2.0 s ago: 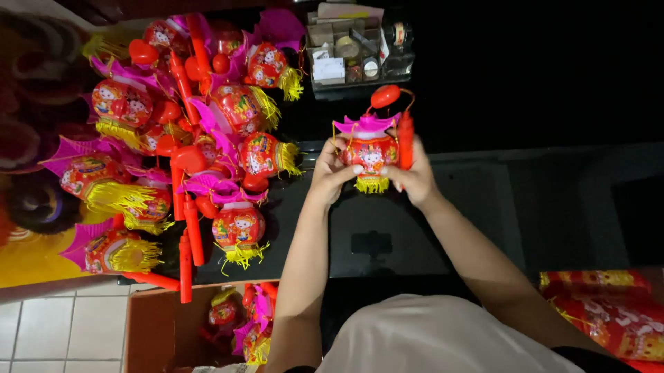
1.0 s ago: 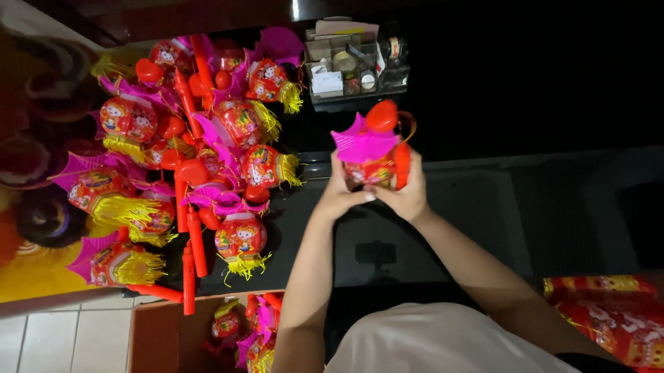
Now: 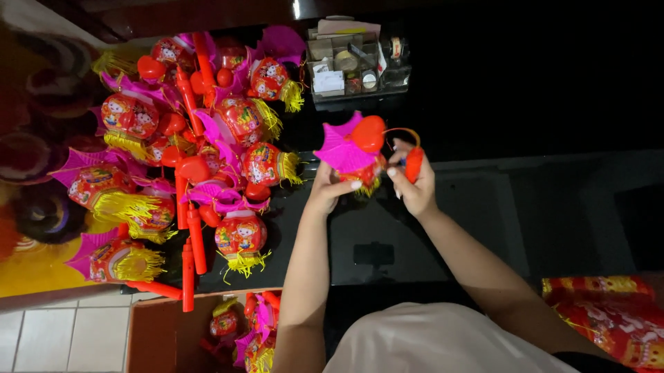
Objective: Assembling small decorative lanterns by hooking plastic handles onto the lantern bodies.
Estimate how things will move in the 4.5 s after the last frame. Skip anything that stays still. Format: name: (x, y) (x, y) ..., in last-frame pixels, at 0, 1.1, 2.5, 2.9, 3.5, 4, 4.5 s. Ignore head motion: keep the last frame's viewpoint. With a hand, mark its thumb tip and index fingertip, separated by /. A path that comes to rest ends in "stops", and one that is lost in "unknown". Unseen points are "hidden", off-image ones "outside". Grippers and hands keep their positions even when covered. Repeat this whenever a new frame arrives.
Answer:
red lantern with pink roof and yellow tassel: (355, 161) (360, 161) (357, 160) (359, 164) (348, 164) (342, 169) (328, 160)
red plastic tube handle: (414, 164) (413, 169) (409, 162) (415, 155) (412, 151) (405, 146) (393, 154)
blue and white battery: (399, 164) (401, 156) hidden (397, 148) (401, 153) hidden hidden
left hand: (361, 184)/(344, 146) (359, 170)/(343, 144) (343, 164)/(343, 146) (350, 166)/(352, 146) (347, 164)/(341, 143) (346, 160)/(327, 161) (376, 178)/(360, 165)
right hand: (393, 168)/(397, 148) (388, 169)/(398, 149) (405, 160)/(397, 148) (413, 154)/(404, 147) (402, 152)/(414, 139) (406, 149)/(403, 140) (389, 160)/(389, 147)

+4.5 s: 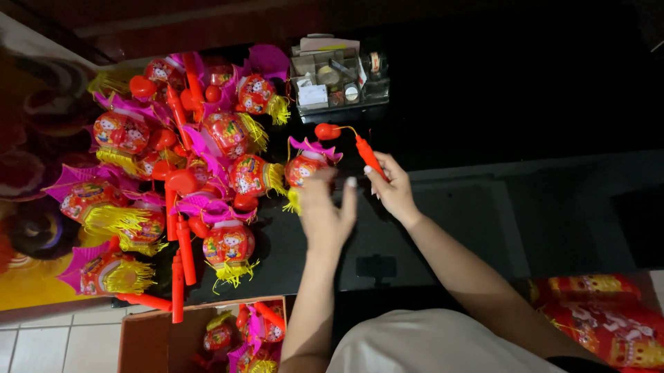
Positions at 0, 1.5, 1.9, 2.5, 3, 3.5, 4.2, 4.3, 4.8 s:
red plastic tube handle: (371, 162) (365, 174) (365, 173) (361, 172) (361, 172) (355, 164) (362, 163) stops
left hand: (351, 183)/(335, 172) (363, 166)/(369, 156) (363, 169)/(369, 158) (360, 168)/(365, 160) (350, 159)/(355, 143) (329, 160)/(331, 147) (334, 157)/(337, 147) stops

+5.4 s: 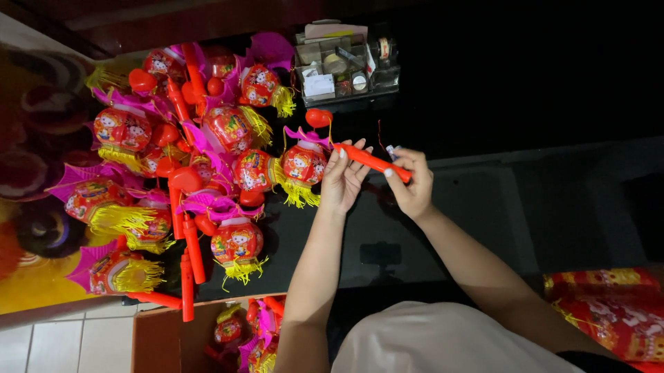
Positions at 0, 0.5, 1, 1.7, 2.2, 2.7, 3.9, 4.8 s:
red plastic tube handle: (375, 163) (374, 160) (378, 160) (394, 148) (362, 160) (371, 167) (383, 188) (379, 181)
blue and white battery: hidden hidden hidden hidden (393, 155) hidden (404, 177) (403, 178)
left hand: (344, 153)/(349, 143) (343, 151)/(348, 142) (347, 153)/(351, 143) (338, 148)/(347, 147) (358, 155)/(350, 155) (373, 159)/(364, 159) (396, 192)/(381, 182) (390, 182)/(371, 177)
right hand: (385, 168)/(393, 153) (383, 166)/(393, 153) (393, 160)/(397, 151) (409, 154)/(404, 147) (387, 152)/(400, 131) (388, 150)/(395, 144) (395, 143)/(394, 132) (396, 143)/(389, 140)

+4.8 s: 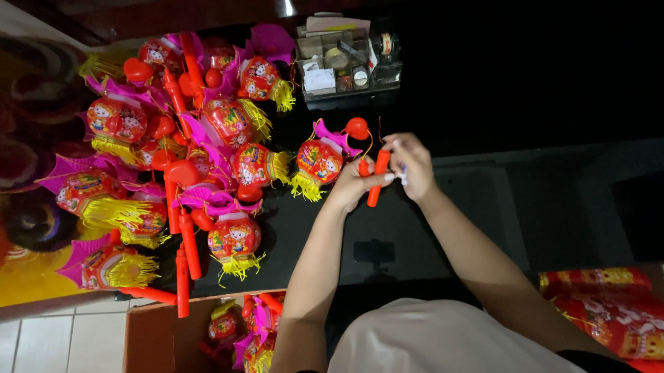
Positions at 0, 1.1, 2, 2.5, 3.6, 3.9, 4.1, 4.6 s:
red plastic tube handle: (379, 178) (379, 179) (379, 180) (380, 182) (365, 157) (376, 163) (369, 163) (363, 163)
blue and white battery: (403, 176) (411, 151) (402, 146) (399, 148) (347, 136) (350, 148) hidden hidden
left hand: (391, 180)/(371, 174) (391, 177)/(372, 173) (392, 179)/(373, 174) (394, 183)/(374, 177) (354, 145)/(344, 142) (337, 142)/(343, 144) (337, 141)/(343, 142) (344, 145)/(345, 146)
right hand: (397, 141)/(390, 138) (413, 135)/(394, 136) (402, 141)/(416, 131) (399, 141)/(412, 134) (372, 169)/(367, 150) (380, 171)/(378, 156) (373, 171)/(374, 159) (370, 170)/(370, 164)

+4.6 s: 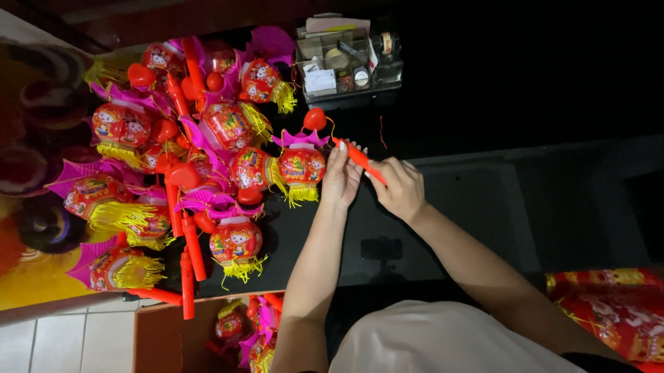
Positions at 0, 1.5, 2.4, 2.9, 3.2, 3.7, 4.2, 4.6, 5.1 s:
red plastic tube handle: (363, 163) (366, 161) (371, 162) (370, 164) (377, 175) (370, 164) (373, 179) (371, 165) (387, 150)
left hand: (343, 144)/(345, 146) (349, 147)/(350, 133) (358, 150)/(357, 136) (360, 152)/(360, 140) (361, 157)/(361, 139) (364, 157)/(362, 142) (367, 155)/(372, 140) (364, 152)/(377, 139) (361, 168)/(357, 149)
right hand: (369, 170)/(369, 164) (373, 162)/(367, 165) (366, 172)/(375, 160) (365, 173)/(372, 158) (378, 163)/(369, 170) (370, 169)/(366, 166) (369, 173)/(360, 170) (374, 167)/(366, 173) (386, 156)/(378, 157)

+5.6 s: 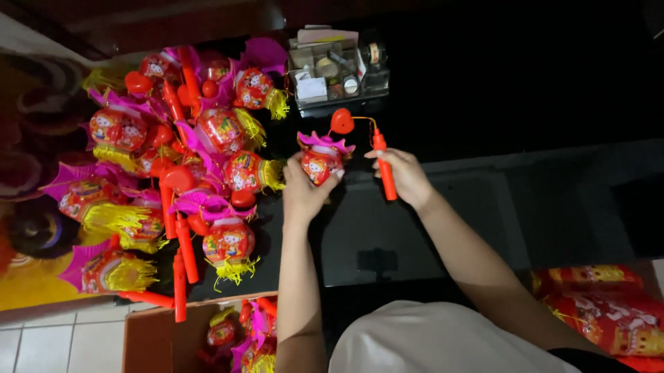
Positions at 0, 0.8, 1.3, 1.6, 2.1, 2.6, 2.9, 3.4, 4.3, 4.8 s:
red lantern with pink roof and yellow tassel: (321, 164) (348, 208) (347, 205) (345, 204) (343, 189) (345, 197) (341, 201) (356, 205) (324, 209) (313, 203)
red plastic tube handle: (385, 167) (379, 194) (382, 183) (377, 190) (375, 188) (376, 188) (374, 191) (397, 201) (393, 173) (381, 164)
left hand: (340, 179)/(305, 157) (351, 217)/(348, 197) (357, 229)/(339, 194) (354, 221)/(337, 191) (324, 222)/(323, 194) (337, 216)/(323, 184) (348, 223)/(336, 185) (357, 234)/(338, 179) (332, 217)/(300, 196) (326, 205)/(291, 194)
right hand: (377, 153)/(373, 152) (376, 181)/(368, 180) (378, 194)/(375, 189) (374, 198)/(374, 194) (372, 202)/(365, 187) (371, 210)/(367, 209) (371, 207)/(367, 207) (384, 201)/(381, 182) (394, 183)/(393, 165) (387, 173)/(386, 162)

